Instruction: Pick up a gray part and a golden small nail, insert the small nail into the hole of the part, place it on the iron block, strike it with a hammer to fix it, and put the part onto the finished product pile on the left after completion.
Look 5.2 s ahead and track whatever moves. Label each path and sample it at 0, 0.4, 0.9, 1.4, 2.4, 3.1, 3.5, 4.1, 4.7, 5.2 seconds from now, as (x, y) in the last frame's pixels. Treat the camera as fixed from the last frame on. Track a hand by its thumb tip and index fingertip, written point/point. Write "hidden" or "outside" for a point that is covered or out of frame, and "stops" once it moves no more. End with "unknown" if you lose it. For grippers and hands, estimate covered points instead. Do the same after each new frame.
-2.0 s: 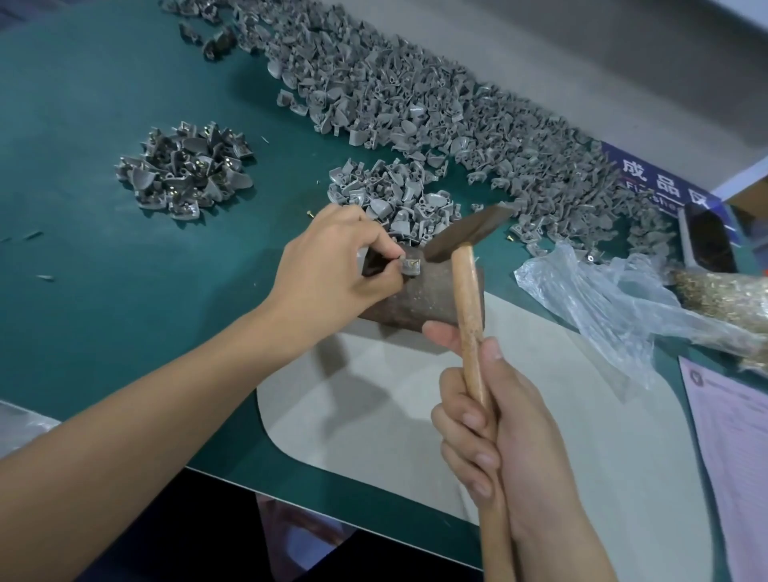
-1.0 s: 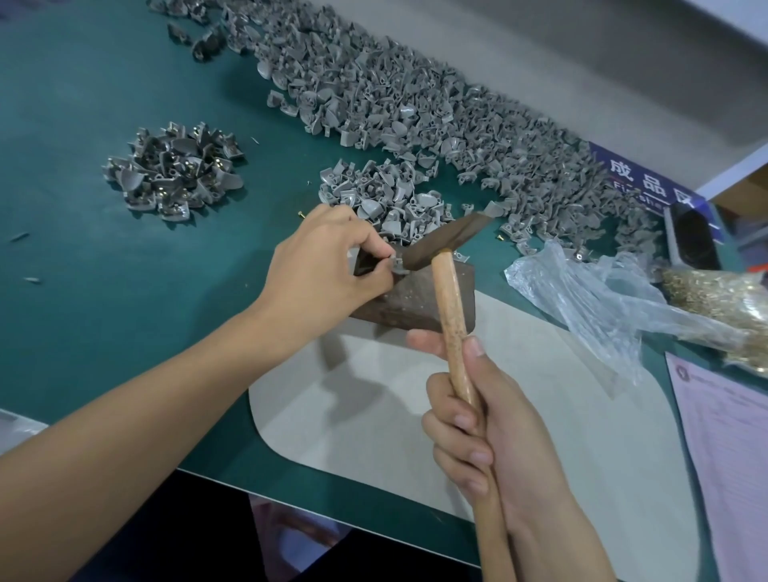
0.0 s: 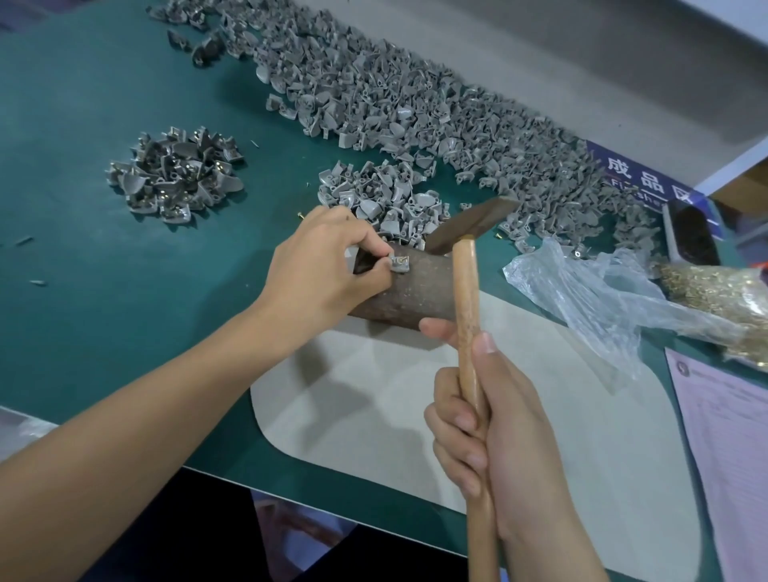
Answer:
wooden-handled hammer: (468, 341) (456, 341) (467, 343) (450, 344) (448, 342) (462, 331) (443, 336) (459, 332) (467, 329) (462, 332)
right hand: (478, 331)/(420, 329) (466, 326)/(408, 325) (477, 334)/(419, 343) (457, 330)/(402, 347) (457, 319)/(407, 348) (467, 316)/(404, 346) (457, 323)/(402, 354) (466, 313)/(405, 342) (471, 317)/(409, 344) (466, 319)/(408, 350)

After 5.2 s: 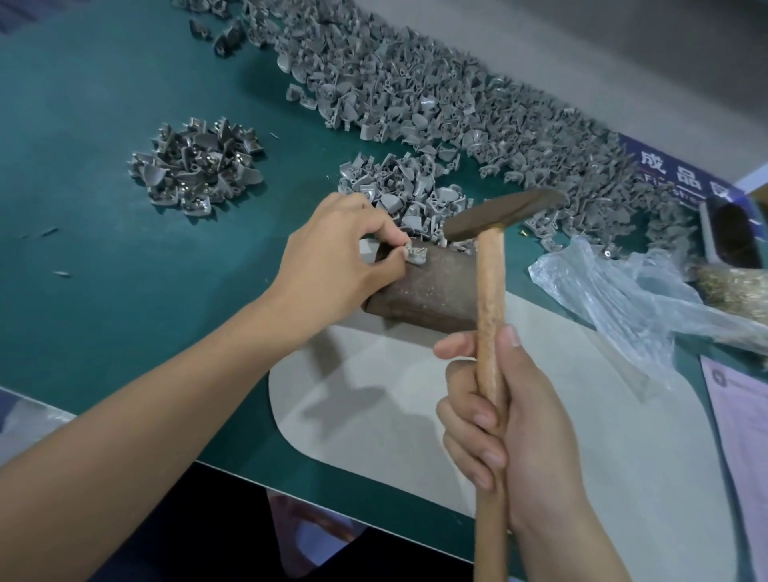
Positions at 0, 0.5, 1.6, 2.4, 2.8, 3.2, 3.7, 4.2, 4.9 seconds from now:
wooden-handled hammer: (490, 336) (529, 338) (502, 424) stops
small gray plastic part: (416, 254) (416, 253) (250, 232) (208, 223) stops
left hand: (408, 249)/(406, 250) (405, 249)/(406, 248) (227, 229)/(230, 220) (198, 230)/(181, 219) (311, 245)/(320, 232) (301, 281)/(315, 275) (313, 267)/(321, 269) (403, 211)/(383, 205) (355, 200)/(355, 196)
right hand: (494, 322)/(431, 352) (536, 320)/(479, 331) (265, 233)/(265, 231) (254, 182)/(248, 186) (402, 236)/(390, 236) (401, 239)/(395, 241) (401, 238)/(395, 240) (410, 225)/(405, 213) (428, 214)/(420, 214)

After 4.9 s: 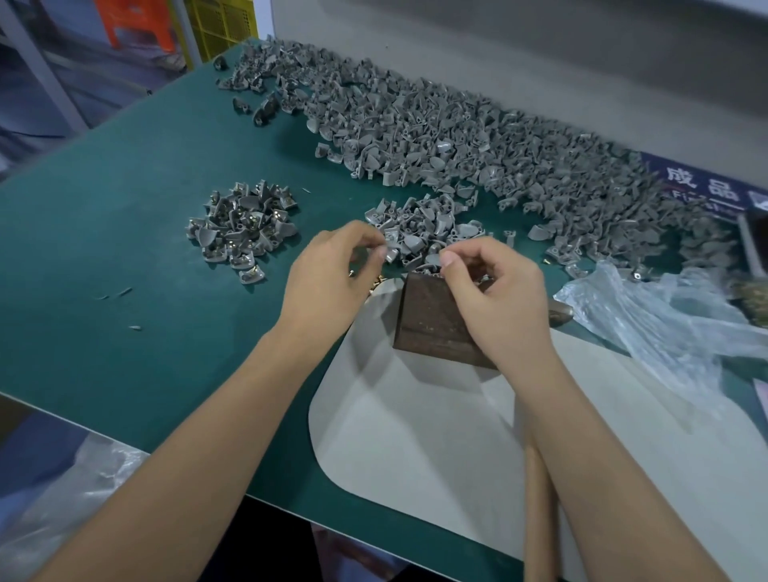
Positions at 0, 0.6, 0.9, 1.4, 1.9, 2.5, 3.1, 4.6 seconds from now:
small gray plastic part: (389, 251) (400, 249) (407, 255) (421, 261) (423, 266) (417, 263) (421, 257) (446, 305)
small golden nail: (431, 260) (433, 259) (429, 264) (429, 263) (427, 265) (419, 262) (423, 257) (447, 302)
left hand: (380, 246)/(380, 241) (393, 248)/(399, 232) (412, 253)/(411, 239) (408, 265)/(414, 246) (410, 271)/(419, 256) (408, 269)/(415, 256) (411, 263)/(413, 252) (434, 306)/(437, 306)
right hand: (448, 255)/(441, 256) (440, 261)/(439, 264) (437, 263)/(434, 265) (437, 270)/(436, 269) (436, 276)/(435, 272) (432, 273)/(430, 280) (435, 268)/(430, 268) (533, 328)/(548, 335)

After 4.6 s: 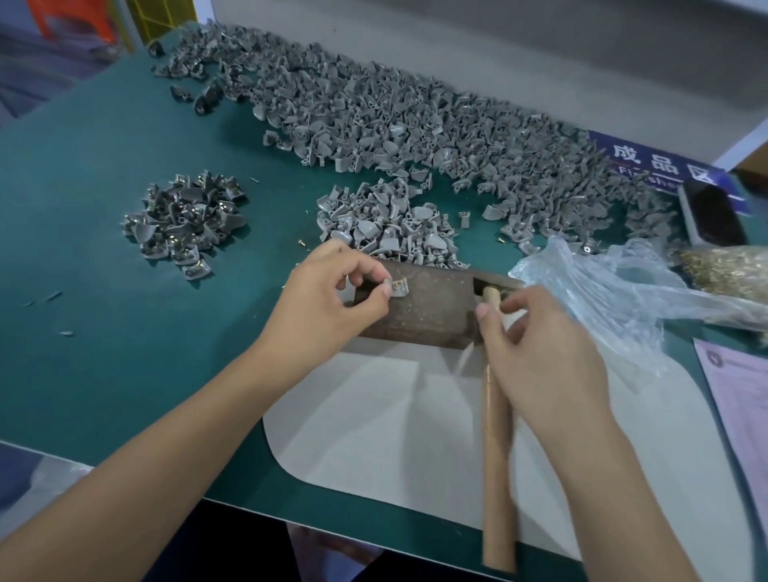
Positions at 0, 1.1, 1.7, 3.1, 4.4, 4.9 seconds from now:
wooden-handled hammer: (496, 396) (478, 356) (459, 359) (462, 354) (472, 348) (474, 348)
right hand: (486, 304)/(501, 311) (482, 342)/(447, 356) (470, 349)/(434, 344) (467, 350)/(443, 389) (471, 350)/(445, 403) (468, 349)/(443, 397)

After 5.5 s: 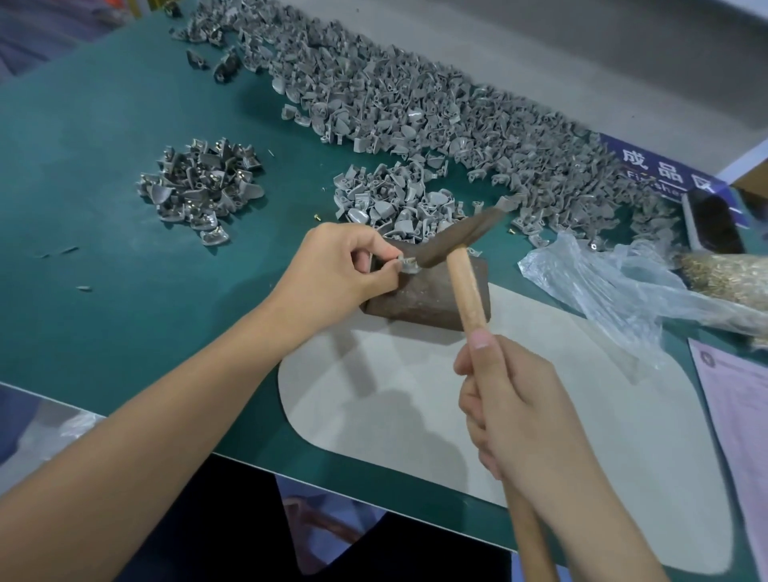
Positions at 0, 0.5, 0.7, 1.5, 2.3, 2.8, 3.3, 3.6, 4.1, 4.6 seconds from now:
wooden-handled hammer: (476, 329) (469, 330) (467, 330) (477, 326) (508, 441) stops
small gray plastic part: (408, 265) (404, 263) (405, 265) (410, 264) (407, 257) (406, 255) (407, 255) (411, 251) stops
small golden nail: (409, 263) (407, 268) (407, 271) (404, 280) (404, 280) (414, 268) (423, 257) (429, 250) (418, 247) (415, 249)
left hand: (398, 265)/(402, 265) (396, 263)/(399, 265) (396, 263)/(402, 264) (399, 262)/(404, 263) (392, 257)/(394, 253) (389, 256)/(392, 253) (392, 257)/(399, 253) (397, 250)/(404, 245) stops
right hand: (482, 335)/(454, 369) (475, 335)/(447, 369) (476, 335)/(450, 366) (482, 333)/(452, 365) (447, 297)/(445, 286) (394, 298)/(397, 281) (435, 250)/(444, 248) (428, 260)/(427, 249) (427, 248)/(424, 253) (426, 255)/(426, 255)

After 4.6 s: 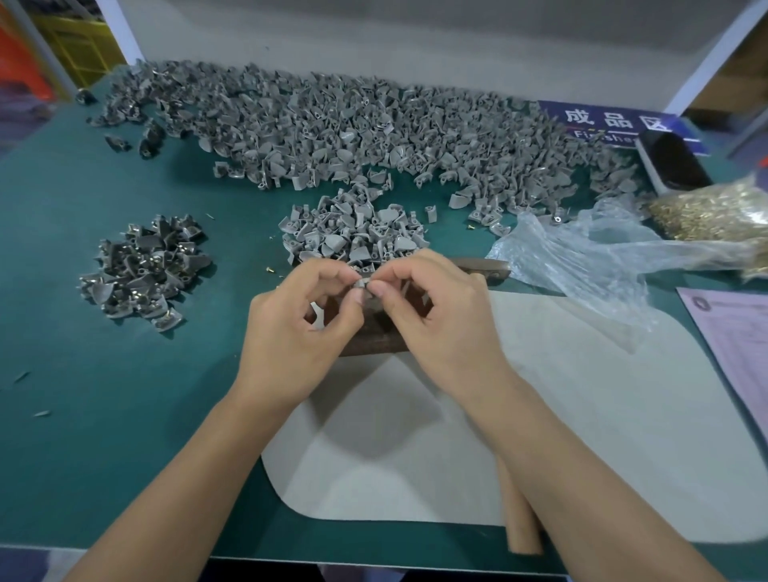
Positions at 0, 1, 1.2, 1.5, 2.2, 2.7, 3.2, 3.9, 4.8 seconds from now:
wooden-handled hammer: (508, 474) (508, 474) (508, 474) (508, 474) (508, 474) (498, 359) (531, 342) (417, 362) (407, 370)
small gray plastic part: (364, 286) (365, 289) (365, 286) (364, 283) (371, 283) (379, 297) stops
small golden nail: (366, 284) (369, 288) (368, 284) (366, 283) (374, 281) (379, 294) stops
left hand: (358, 291)/(354, 280) (360, 295)/(361, 284) (359, 292)/(360, 282) (359, 289)/(359, 278) (367, 292)/(372, 276) (367, 303)/(370, 299) (369, 304)/(371, 301) (372, 306)/(369, 301) (368, 306)/(365, 306)
right hand: (381, 285)/(381, 285) (384, 293)/(377, 293) (383, 290)/(376, 290) (379, 291)/(374, 287) (385, 288)/(377, 277) (477, 338)/(508, 332) (503, 331)/(493, 342) (434, 344)/(393, 338) (433, 328)/(387, 328)

